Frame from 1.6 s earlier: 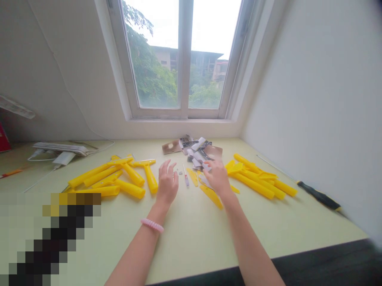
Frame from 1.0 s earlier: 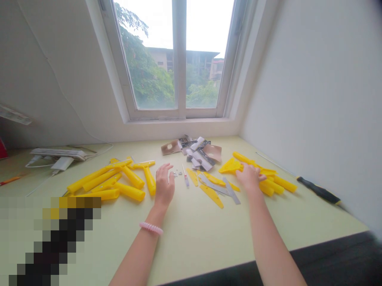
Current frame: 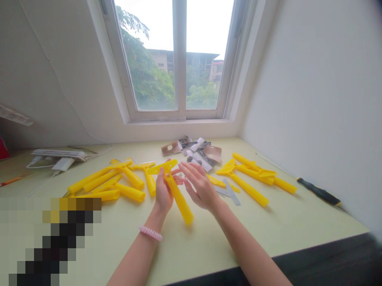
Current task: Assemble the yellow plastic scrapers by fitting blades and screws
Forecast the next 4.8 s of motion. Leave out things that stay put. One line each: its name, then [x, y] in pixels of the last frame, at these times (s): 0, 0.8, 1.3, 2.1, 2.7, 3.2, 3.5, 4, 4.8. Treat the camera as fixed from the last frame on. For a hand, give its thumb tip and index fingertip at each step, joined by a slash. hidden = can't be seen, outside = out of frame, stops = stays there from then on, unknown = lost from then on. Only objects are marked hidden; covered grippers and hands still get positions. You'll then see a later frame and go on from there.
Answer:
yellow plastic scraper handle: [176, 193] [177, 208] [179, 208] [181, 211] [181, 215] [181, 216] [180, 215] [179, 215] [175, 218]
metal scraper blade: [232, 192] [232, 192] [230, 174] [209, 170] [203, 178] [199, 176] [196, 179] [190, 177] [185, 177]
left hand: [166, 168]/[172, 162] [182, 176]/[183, 178] [186, 178]/[187, 177] [189, 181]/[191, 179] [194, 186]/[197, 183] [196, 187]/[197, 186] [194, 184]/[198, 185] [194, 185]/[198, 181] [187, 178]/[188, 182]
right hand: [188, 181]/[180, 166] [226, 184]/[229, 182] [229, 170]/[228, 170] [216, 164]/[215, 163] [202, 171]/[208, 169] [205, 167]/[200, 168] [197, 176]/[194, 173] [194, 178]/[193, 179] [192, 178]/[192, 184]

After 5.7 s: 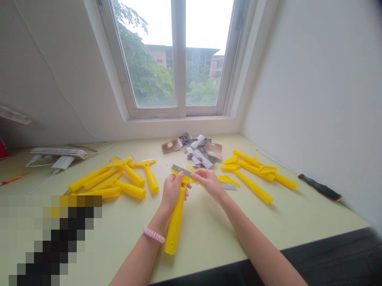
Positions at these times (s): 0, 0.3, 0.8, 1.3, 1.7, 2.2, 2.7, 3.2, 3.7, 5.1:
yellow plastic clamp plate: [215, 195] [215, 195] [215, 195] [214, 194] [207, 188] [208, 165] [188, 172] [184, 172] [184, 172] [182, 176]
left hand: [184, 171]/[186, 177] [182, 171]/[185, 177] [179, 171]/[180, 177] [179, 171]/[181, 177] [180, 171]/[181, 177] [181, 171]/[183, 177] [183, 172]/[186, 178] [182, 173]/[186, 180] [177, 170]/[189, 178] [174, 171]/[176, 173]
right hand: [192, 174]/[193, 179] [193, 173]/[192, 179] [213, 172]/[210, 172] [210, 192]/[210, 185] [211, 189]/[211, 188] [208, 166]/[208, 158] [192, 173]/[193, 173] [191, 176]/[188, 176] [192, 175]/[189, 174] [190, 179]/[195, 177]

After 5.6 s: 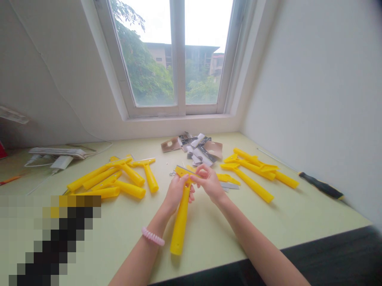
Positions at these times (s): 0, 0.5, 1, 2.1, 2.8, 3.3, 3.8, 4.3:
yellow plastic scraper handle: [181, 214] [171, 199] [174, 201] [175, 213] [175, 213] [175, 214] [172, 204] [169, 200]
metal scraper blade: [186, 169] [164, 165] [162, 166] hidden hidden hidden [171, 164] [165, 163]
yellow plastic clamp plate: [184, 173] [164, 169] [163, 170] [187, 177] [187, 177] [188, 178] [172, 168] [165, 167]
left hand: [189, 174]/[191, 177] [165, 168]/[167, 172] [165, 168]/[167, 172] [189, 175]/[189, 177] [188, 176]/[188, 178] [189, 178]/[190, 178] [172, 167]/[174, 170] [167, 167]/[168, 170]
right hand: [190, 176]/[198, 174] [189, 179]/[186, 180] [178, 172]/[178, 173] [183, 173]/[182, 175] [183, 175]/[183, 173] [184, 175]/[187, 171] [192, 163]/[190, 163] [181, 170]/[180, 172]

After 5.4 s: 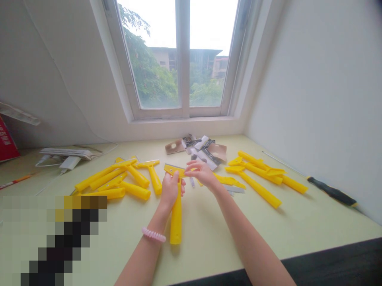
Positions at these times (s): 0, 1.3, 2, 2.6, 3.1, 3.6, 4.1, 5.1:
yellow plastic scraper handle: [177, 206] [177, 206] [180, 200] [185, 177] [185, 174] [173, 195] [165, 190] [170, 195]
metal scraper blade: [175, 166] [176, 166] [183, 164] [186, 163] [185, 165] [178, 162] [170, 158] [184, 160]
yellow plastic clamp plate: [174, 171] [176, 170] [183, 169] [185, 167] [185, 170] [172, 163] hidden hidden
right hand: [186, 173]/[185, 172] [188, 173]/[188, 171] [193, 170]/[194, 168] [195, 168]/[198, 168] [194, 169]/[196, 168] [190, 172]/[187, 172] [190, 174]/[187, 176] [196, 162]/[197, 162]

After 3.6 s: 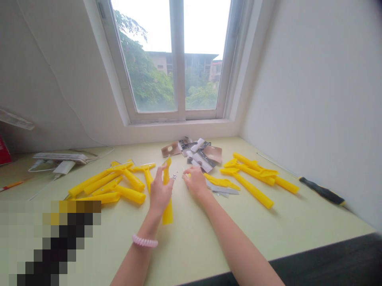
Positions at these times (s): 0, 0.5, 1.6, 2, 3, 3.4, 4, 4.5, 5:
yellow plastic scraper handle: [167, 199] [160, 193] [165, 198] [169, 203] [168, 197] [165, 195] [166, 196] stops
metal scraper blade: [173, 165] [165, 162] [179, 163] [178, 164] [177, 166] [170, 165] [172, 166] hidden hidden
small clear-handled screwdriver: [187, 183] [187, 183] [187, 183] [187, 183] [187, 183] [186, 179] [193, 160] [191, 161] [190, 162]
left hand: [172, 179]/[169, 167] [166, 174]/[161, 164] [175, 180]/[173, 167] [182, 185]/[181, 171] [175, 179]/[171, 168] [171, 178]/[166, 167] [173, 178]/[168, 168] [176, 179]/[172, 168] [176, 180]/[172, 168]
right hand: [185, 174]/[182, 174] [185, 176]/[182, 178] [190, 165]/[192, 165] [185, 166]/[184, 167] [190, 170]/[191, 172] [190, 180]/[193, 182] [201, 157]/[200, 156] [200, 157]/[200, 158] [198, 159]/[197, 159]

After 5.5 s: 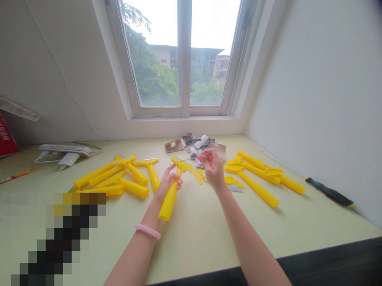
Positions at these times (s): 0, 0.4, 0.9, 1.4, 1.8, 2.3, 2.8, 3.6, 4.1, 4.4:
right hand: [203, 155]/[202, 155] [202, 155]/[202, 153] [202, 155]/[203, 155] [202, 158]/[202, 155] [201, 157]/[201, 157] [204, 156]/[203, 157] [201, 158]/[203, 158] [203, 157]/[204, 161] [201, 157]/[206, 162] [208, 153]/[208, 164]

